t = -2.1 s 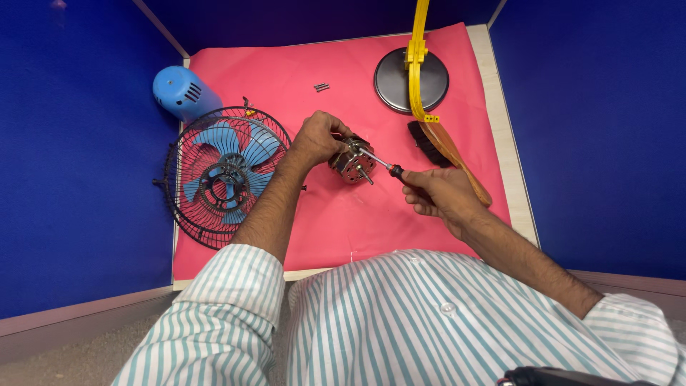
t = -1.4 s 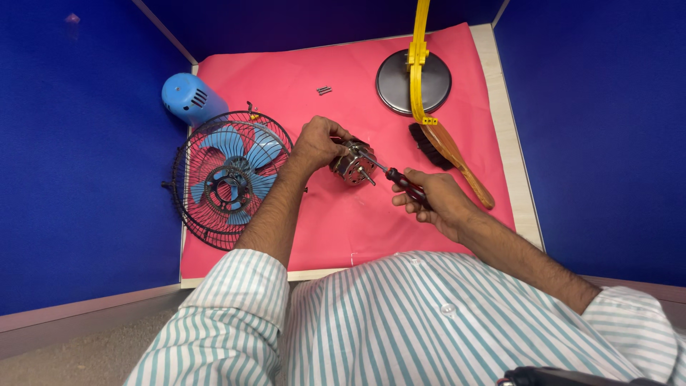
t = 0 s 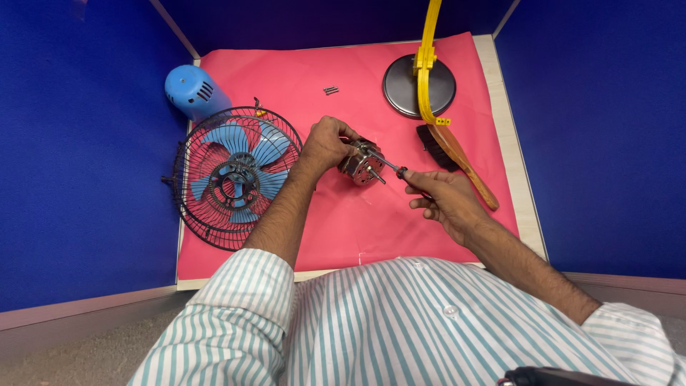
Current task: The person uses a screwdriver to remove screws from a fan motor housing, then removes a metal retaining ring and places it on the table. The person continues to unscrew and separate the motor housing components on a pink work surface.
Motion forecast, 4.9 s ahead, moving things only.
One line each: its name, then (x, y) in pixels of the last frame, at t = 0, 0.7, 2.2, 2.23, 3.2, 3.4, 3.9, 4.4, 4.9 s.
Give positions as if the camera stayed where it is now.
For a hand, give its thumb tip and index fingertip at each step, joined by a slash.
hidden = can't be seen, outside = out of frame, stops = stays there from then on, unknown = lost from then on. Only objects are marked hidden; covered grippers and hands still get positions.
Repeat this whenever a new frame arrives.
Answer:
right hand: (412, 176)/(410, 184) (408, 174)/(413, 181) (411, 180)/(411, 182) (411, 179)/(410, 184) (398, 194)/(406, 183) (402, 182)/(398, 194) (392, 199)/(403, 189) (397, 190)/(410, 184) (404, 177)/(407, 192)

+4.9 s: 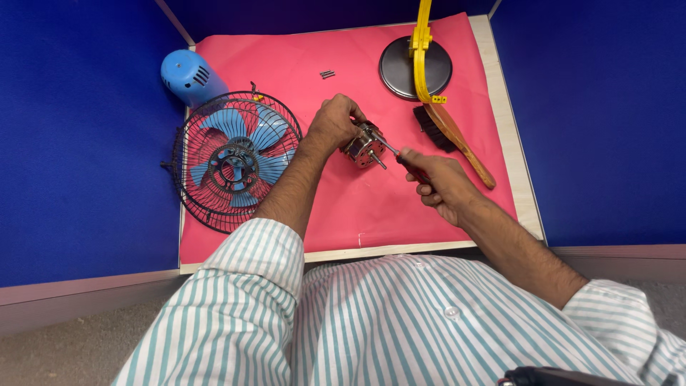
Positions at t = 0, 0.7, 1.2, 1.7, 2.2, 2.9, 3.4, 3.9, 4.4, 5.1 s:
dark-handled screwdriver: (401, 158) (403, 155) (403, 149) (407, 148) (406, 142) (409, 147) (411, 139) (415, 143) (410, 143) (413, 148)
right hand: (408, 152)/(410, 168) (399, 172)/(414, 159) (403, 155)/(411, 166) (416, 151)/(412, 160) (411, 143)/(416, 136) (424, 137)/(417, 151) (412, 145)/(408, 134) (425, 134)/(418, 143) (412, 146)/(405, 137) (421, 143)/(410, 145)

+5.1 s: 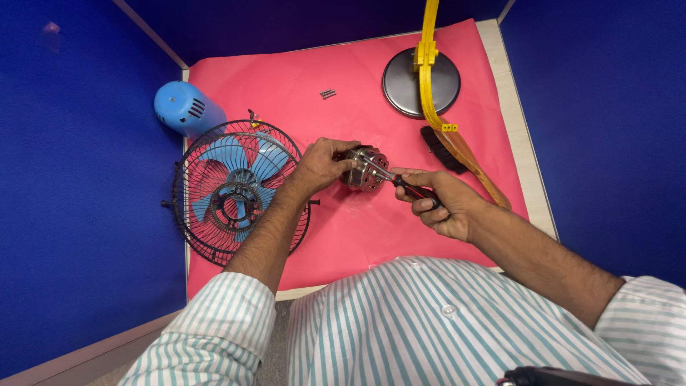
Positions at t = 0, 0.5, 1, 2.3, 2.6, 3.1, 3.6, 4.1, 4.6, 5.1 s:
metal fan motor: (364, 169) (362, 166) (364, 168) (368, 170) (364, 170) (361, 169) (355, 169) (348, 173) stops
dark-handled screwdriver: (399, 181) (402, 181) (399, 181) (402, 159) (390, 164) (388, 163) (394, 151) (390, 144) (371, 151) (371, 151)
long metal screw: (329, 96) (329, 96) (329, 96) (329, 96) (329, 96) (329, 96) (329, 96) (329, 96) (329, 96) (298, 90)
left hand: (354, 163)/(356, 143) (364, 172)/(358, 146) (368, 184)/(364, 146) (361, 169)/(353, 147) (357, 164)/(352, 150) (352, 160)/(348, 147) (344, 161)/(341, 148) (336, 141)/(331, 129) (309, 107)/(303, 98) (295, 96)/(285, 89)
right hand: (406, 177)/(396, 178) (407, 193)/(392, 170) (399, 190)/(389, 174) (394, 170)/(397, 164) (376, 178)/(386, 171) (370, 175)/(385, 169) (399, 167)/(396, 145) (391, 151)/(390, 133) (338, 100)/(321, 82) (310, 93)/(293, 78)

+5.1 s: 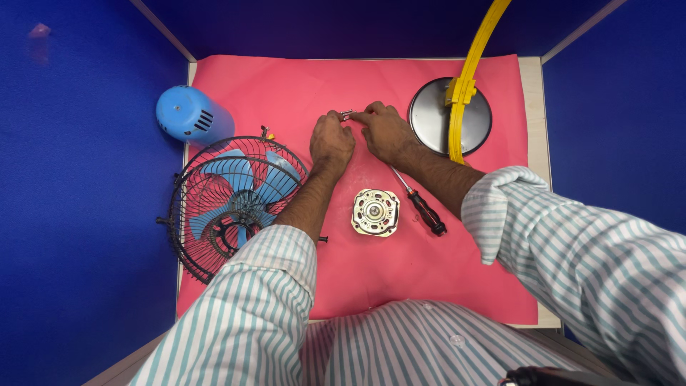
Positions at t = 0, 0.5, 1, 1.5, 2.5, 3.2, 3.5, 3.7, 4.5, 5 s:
long metal screw: (346, 118) (355, 134) (372, 159) (370, 188) (377, 239) (399, 250) (401, 255) (402, 248) (395, 229) (415, 212)
left hand: (347, 128)/(340, 119) (352, 134)/(346, 134) (365, 158)/(368, 155) (366, 185)/(369, 181) (372, 232)/(375, 224) (391, 245)/(395, 236) (391, 246)/(395, 237) (392, 245)/(397, 237) (386, 226)/(392, 222) (364, 206)/(366, 205)
right hand: (364, 132)/(352, 114) (363, 132)/(363, 131) (373, 161)/(372, 149) (375, 188)/(373, 181) (380, 241)/(381, 234) (403, 247)/(409, 247) (405, 255)/(401, 245) (406, 248)/(405, 247) (400, 232)/(399, 221) (422, 212)/(421, 196)

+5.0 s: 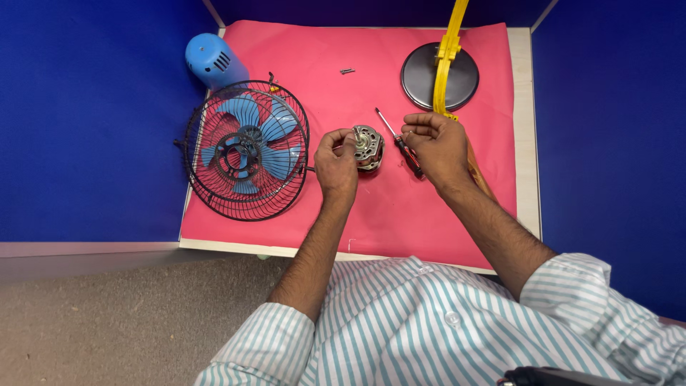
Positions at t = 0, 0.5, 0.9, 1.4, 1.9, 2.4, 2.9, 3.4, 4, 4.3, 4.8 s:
metal fan motor: (366, 148) (375, 148) (379, 151) (385, 153) (387, 150) (386, 153) (385, 154) (384, 150) (382, 141) (387, 135) (391, 133)
long metal screw: (401, 134) (401, 136) (398, 134) (392, 144) (397, 138) (393, 144) (394, 147) (397, 142) (391, 133) (389, 129) (392, 122)
left hand: (350, 136)/(352, 137) (354, 109)/(357, 110) (365, 113)/(367, 115) (375, 118)/(377, 119) (375, 119)/(378, 119) (374, 117)/(378, 118) (373, 116)/(377, 118) (362, 111)/(367, 112) (356, 123)/(356, 126) (380, 124)/(377, 121) (383, 119)/(383, 118)
right hand: (409, 135)/(408, 120) (409, 131)/(412, 130) (403, 138)/(404, 133) (398, 150)/(396, 143) (404, 142)/(398, 137) (398, 142)/(392, 144) (398, 149)/(394, 151) (400, 139)/(403, 144) (383, 140)/(399, 134) (386, 131)/(394, 128) (387, 129)/(392, 113)

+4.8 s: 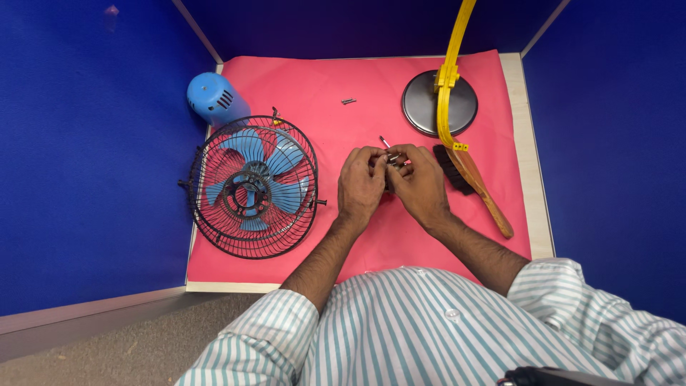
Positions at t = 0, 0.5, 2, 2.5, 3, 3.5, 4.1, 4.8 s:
left hand: (383, 158)/(383, 156) (384, 152)/(386, 160) (387, 166)/(367, 155) (389, 165)/(369, 156) (389, 165)/(372, 158) stops
right hand: (388, 167)/(392, 151) (393, 161)/(392, 155) (405, 161)/(406, 163) (403, 164)/(405, 165) (403, 165)/(406, 168) (401, 161)/(409, 171) (399, 160)/(410, 176) (397, 157)/(402, 174)

